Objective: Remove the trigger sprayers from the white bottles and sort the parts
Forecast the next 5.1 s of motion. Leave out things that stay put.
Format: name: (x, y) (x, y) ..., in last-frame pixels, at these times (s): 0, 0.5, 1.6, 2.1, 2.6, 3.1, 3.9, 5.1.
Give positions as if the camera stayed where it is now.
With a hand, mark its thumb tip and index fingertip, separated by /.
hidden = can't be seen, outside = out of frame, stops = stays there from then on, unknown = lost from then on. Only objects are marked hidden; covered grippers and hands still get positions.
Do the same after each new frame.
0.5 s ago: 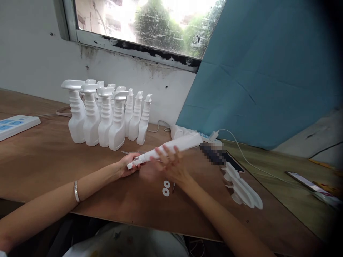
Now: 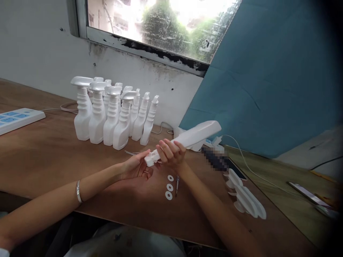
white spray bottle: (188, 139) (171, 127) (160, 127) stops
white trigger sprayer: (234, 178) (234, 178) (234, 178) (236, 184) (179, 155) (162, 169) stops
white ring gasket: (170, 178) (170, 178) (170, 178) (170, 178) (170, 178) (170, 178) (165, 164) (158, 166)
left hand: (151, 150)/(159, 161) (158, 176)/(158, 182) (157, 177)/(157, 179) (159, 186)/(159, 189) (159, 177)/(158, 174) (158, 173)/(155, 171) stops
right hand: (155, 154)/(152, 147) (165, 114)/(171, 116) (166, 122)/(169, 118) (228, 174)/(231, 172) (172, 159)/(177, 151) (173, 176)/(171, 166) (168, 163)/(167, 164) (159, 169)/(159, 166)

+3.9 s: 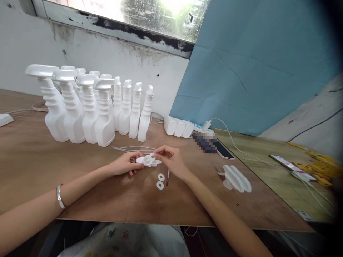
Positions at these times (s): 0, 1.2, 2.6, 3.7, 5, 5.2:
white ring gasket: (152, 155) (145, 159) (147, 159) (144, 158) hidden hidden
thin plastic dip tube: (137, 147) (137, 147) (137, 147) (141, 146) (157, 129) (163, 127)
left hand: (146, 166)/(145, 163) (146, 164)/(143, 164) (143, 166)/(146, 164) (139, 164)/(142, 161) (142, 169)/(145, 165) (143, 169)/(146, 165)
right hand: (154, 154)/(155, 154) (146, 161)/(146, 158) (149, 166)/(147, 163) (163, 150)/(162, 151) (147, 157)/(147, 159) (146, 157)/(147, 160)

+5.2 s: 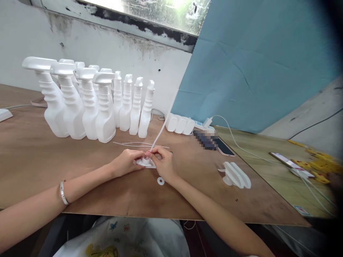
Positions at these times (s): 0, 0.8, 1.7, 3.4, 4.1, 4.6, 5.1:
white plastic bottle: (171, 122) (171, 122) (164, 120) outside (182, 49) (175, 76) (170, 128)
white trigger sprayer: (146, 162) (147, 163) (149, 163) (149, 163) (148, 163) (149, 162) (135, 143)
thin plastic dip tube: (165, 123) (156, 122) (156, 128) (150, 125) (157, 120) (149, 148) hidden
left hand: (144, 165)/(147, 161) (143, 165)/(147, 161) (143, 166)/(146, 161) (143, 167)/(147, 161) (143, 166)/(147, 161) (144, 165)/(148, 150) (133, 138)/(132, 135)
right hand: (147, 153)/(148, 157) (145, 156)/(147, 156) (166, 125)/(165, 113) unknown

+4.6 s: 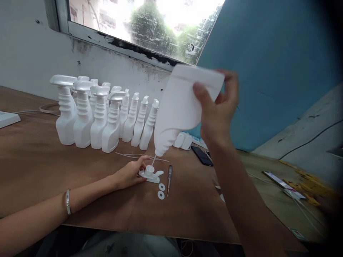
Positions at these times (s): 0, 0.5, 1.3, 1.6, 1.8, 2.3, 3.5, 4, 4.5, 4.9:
white plastic bottle: (181, 104) (171, 143) (167, 149) (168, 152) (167, 150) (167, 152) (165, 155) (169, 162) (167, 162) (166, 160)
white trigger sprayer: (151, 175) (139, 155) (130, 161) (132, 161) (131, 162) (132, 160) (135, 156) (140, 159) (142, 168) (140, 169)
left hand: (146, 177)/(150, 163) (137, 150)/(136, 147) (137, 149)/(136, 149) (141, 154)/(137, 150) (140, 152)/(138, 153) (142, 155)/(136, 149) (145, 158)/(138, 149) (141, 162)/(146, 164) stops
right hand: (199, 86)/(212, 79) (192, 142)/(194, 145) (183, 152)/(188, 150) (188, 150)/(190, 152) (186, 155)/(190, 150) (189, 149)/(186, 151) (181, 151)/(175, 159) unknown

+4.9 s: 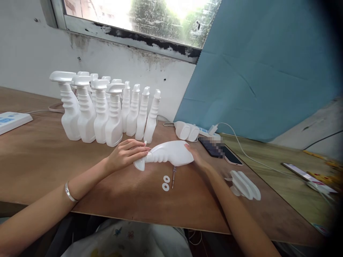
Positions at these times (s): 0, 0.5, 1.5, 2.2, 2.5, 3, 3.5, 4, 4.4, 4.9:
white plastic bottle: (170, 153) (174, 165) (150, 125) (128, 132) (125, 134) (128, 126) stops
white trigger sprayer: (140, 161) (143, 171) (170, 83) (131, 94) stops
white trigger sprayer: (237, 182) (237, 182) (237, 182) (237, 182) (237, 182) (237, 182) (235, 179) (189, 163) (158, 161) (152, 163)
white ring gasket: (166, 187) (166, 187) (166, 187) (166, 187) (166, 187) (166, 187) (165, 187) (152, 179) (151, 160) (150, 161)
left hand: (141, 154)/(148, 156) (147, 162)/(152, 164) (148, 172)/(152, 159) (149, 174)/(152, 163) (149, 173)/(150, 165) (149, 169)/(157, 157) (154, 199)/(170, 191) (154, 182)/(154, 180) (153, 160)/(150, 159) (152, 162)/(151, 159)
right hand: (185, 145)/(180, 153) (156, 175)/(153, 146) (155, 94)/(157, 88) (124, 99)/(136, 93) (123, 105)/(138, 98) (179, 139)/(176, 130) (234, 173)/(229, 169) (193, 159)/(187, 152) (162, 164)/(158, 158) (159, 168)/(155, 162)

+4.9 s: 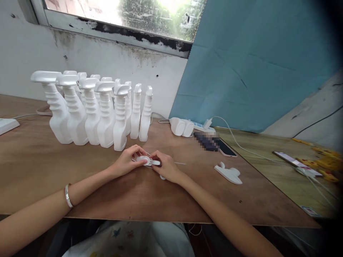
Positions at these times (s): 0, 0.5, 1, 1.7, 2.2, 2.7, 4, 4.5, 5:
white trigger sprayer: (147, 161) (146, 159) (149, 164) (150, 165) (150, 166) (151, 170) stops
white ring gasket: (146, 160) (147, 157) (147, 161) (147, 162) (146, 163) (148, 169) (150, 170) hidden hidden
thin plastic dip tube: (166, 158) (166, 158) (166, 158) (166, 158) (160, 159) (165, 151) (160, 143) (170, 137) (121, 152)
left hand: (148, 161)/(146, 157) (148, 163)/(145, 156) (148, 167)/(144, 162) (148, 168)/(145, 167) (148, 169)/(147, 164) (150, 175)/(150, 170) (153, 177)/(149, 172) (153, 178)/(152, 170) (153, 177)/(149, 172)
right hand: (155, 165)/(151, 160) (151, 166)/(149, 155) (147, 170)/(149, 162) (147, 169)/(149, 166) (163, 158)/(162, 154) (169, 155)/(169, 157) (157, 159)/(155, 157) (151, 162)/(152, 161) (149, 165)/(152, 170)

